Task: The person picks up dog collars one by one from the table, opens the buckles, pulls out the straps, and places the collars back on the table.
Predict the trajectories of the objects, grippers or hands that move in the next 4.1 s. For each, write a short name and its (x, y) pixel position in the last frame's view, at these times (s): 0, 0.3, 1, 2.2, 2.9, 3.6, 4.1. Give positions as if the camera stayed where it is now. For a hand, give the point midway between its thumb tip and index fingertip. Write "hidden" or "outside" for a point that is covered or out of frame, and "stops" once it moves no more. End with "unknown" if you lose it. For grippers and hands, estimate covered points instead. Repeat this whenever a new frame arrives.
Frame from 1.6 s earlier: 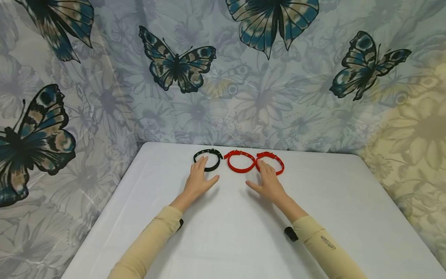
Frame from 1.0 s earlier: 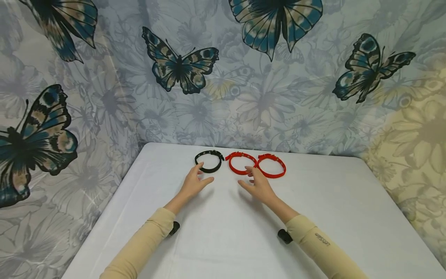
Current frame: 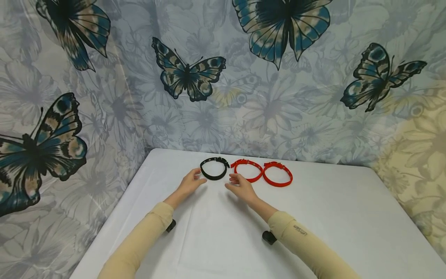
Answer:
black dog collar: (214, 168) (214, 168) (214, 168) (213, 171) (215, 177) (229, 189) (238, 197)
left hand: (209, 174) (207, 170) (206, 167) (207, 170) (210, 179) (222, 193) (230, 203)
right hand: (234, 180) (231, 177) (228, 175) (228, 174) (232, 179) (247, 194) (257, 204)

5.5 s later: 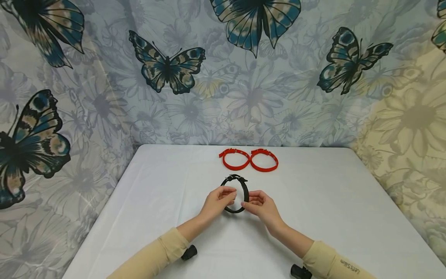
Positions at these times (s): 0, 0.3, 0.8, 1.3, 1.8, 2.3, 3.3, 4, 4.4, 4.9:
left hand: (242, 193) (246, 187) (244, 189) (237, 189) (237, 194) (233, 197) (228, 203) stops

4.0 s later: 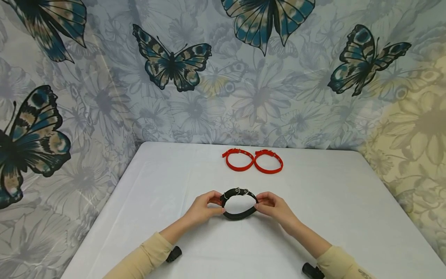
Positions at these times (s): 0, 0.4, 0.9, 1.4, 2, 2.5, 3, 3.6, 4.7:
left hand: (230, 205) (231, 206) (233, 203) (237, 202) (238, 204) (238, 204) (241, 201) (243, 204) (245, 205)
right hand: (262, 204) (259, 201) (261, 203) (262, 205) (259, 203) (258, 204) (258, 205) (256, 202) (251, 205)

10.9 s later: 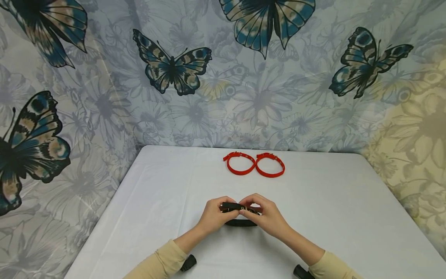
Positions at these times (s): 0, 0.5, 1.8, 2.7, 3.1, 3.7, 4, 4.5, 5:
left hand: (245, 211) (240, 207) (237, 210) stops

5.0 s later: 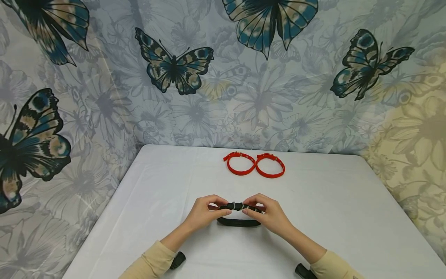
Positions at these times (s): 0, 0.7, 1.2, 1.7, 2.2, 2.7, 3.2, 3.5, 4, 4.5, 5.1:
black dog collar: (239, 215) (239, 214) (239, 215) (239, 215) (240, 215) (241, 216) (243, 218) (244, 219) (245, 219) (246, 211) (249, 197)
left hand: (236, 209) (235, 209) (236, 209) (236, 209) (235, 209) (235, 209) (231, 208) (228, 204) (226, 204) (219, 197) (216, 184)
right hand: (249, 209) (253, 209) (247, 208) (249, 208) (253, 210) (257, 210) (265, 208) (271, 205) (280, 202) (287, 194) (296, 181)

